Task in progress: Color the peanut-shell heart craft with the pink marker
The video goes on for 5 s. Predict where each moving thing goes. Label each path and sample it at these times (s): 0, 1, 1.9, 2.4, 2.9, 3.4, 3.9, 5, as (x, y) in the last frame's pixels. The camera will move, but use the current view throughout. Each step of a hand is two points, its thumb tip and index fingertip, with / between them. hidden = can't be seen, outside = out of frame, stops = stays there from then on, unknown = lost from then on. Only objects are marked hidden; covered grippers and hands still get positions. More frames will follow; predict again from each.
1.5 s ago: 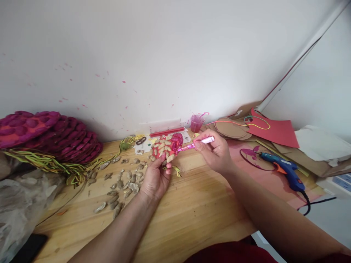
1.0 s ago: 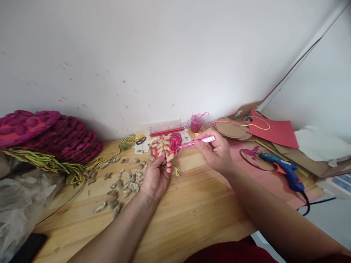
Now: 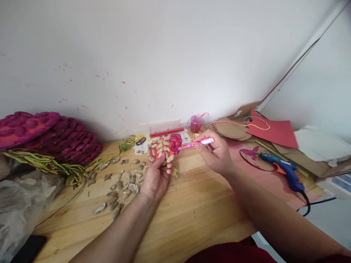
pink and white marker: (196, 144) (197, 142) (199, 140) (196, 143) (201, 139) (201, 140) (200, 141) (199, 143)
right hand: (195, 144)/(195, 145) (196, 141)/(197, 143) (197, 139)/(198, 140) (196, 140)/(198, 141) (201, 136)/(202, 138) (201, 137)/(201, 138) (199, 138)/(200, 140) (195, 142)/(198, 143)

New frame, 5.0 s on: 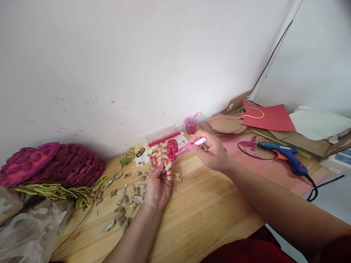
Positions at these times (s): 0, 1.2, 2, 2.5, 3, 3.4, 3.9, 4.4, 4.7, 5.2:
pink and white marker: (191, 146) (190, 145) (191, 145) (189, 149) (192, 144) (191, 143) (202, 118) (192, 117) stops
left hand: (163, 162)/(163, 160) (163, 161)/(161, 160) (166, 160)/(161, 160) (165, 159)/(161, 160) (166, 159)/(163, 161) (167, 159)/(163, 162) stops
right hand: (187, 146)/(190, 146) (188, 145)/(189, 147) (188, 144)/(191, 145) (187, 147)/(191, 149) (189, 140)/(195, 142) (190, 140)/(194, 143) (202, 111)/(205, 115) (189, 117)/(192, 119) (189, 118)/(191, 120) (188, 121)/(192, 122)

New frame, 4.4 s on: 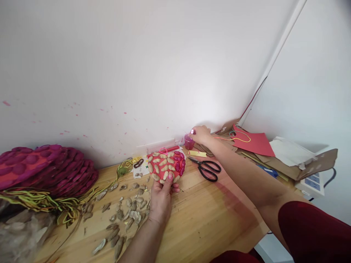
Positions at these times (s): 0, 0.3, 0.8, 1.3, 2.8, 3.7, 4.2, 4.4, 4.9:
pink and white marker: (191, 134) (191, 135) (191, 136) (200, 131) (192, 154) stops
right hand: (189, 135)/(191, 136) (189, 135)/(190, 137) (188, 137)/(191, 138) (199, 125)/(199, 130) (192, 152)/(192, 153) stops

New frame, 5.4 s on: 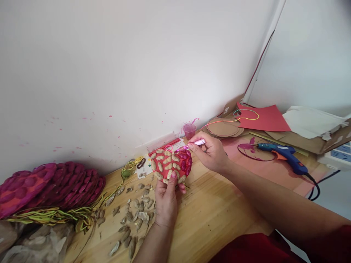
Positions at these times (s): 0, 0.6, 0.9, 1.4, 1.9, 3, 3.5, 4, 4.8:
right hand: (190, 144)/(191, 145) (190, 145)/(192, 146) (189, 148)/(189, 149) (188, 150)/(189, 151) (187, 150)/(189, 153) (190, 145)/(191, 146) stops

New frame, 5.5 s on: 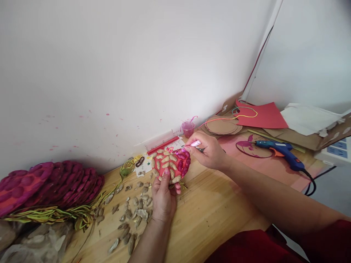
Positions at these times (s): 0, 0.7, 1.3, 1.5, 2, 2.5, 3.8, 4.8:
pink and white marker: (188, 147) (188, 146) (191, 143) (194, 143) (192, 141) (195, 142) (197, 139) (197, 139)
right hand: (187, 147)/(189, 149) (188, 146)/(189, 147) (190, 140)/(193, 142) (191, 139)/(195, 141) (190, 138)/(192, 140) (193, 136)/(194, 140) (196, 132)/(197, 137) (195, 135)/(196, 138)

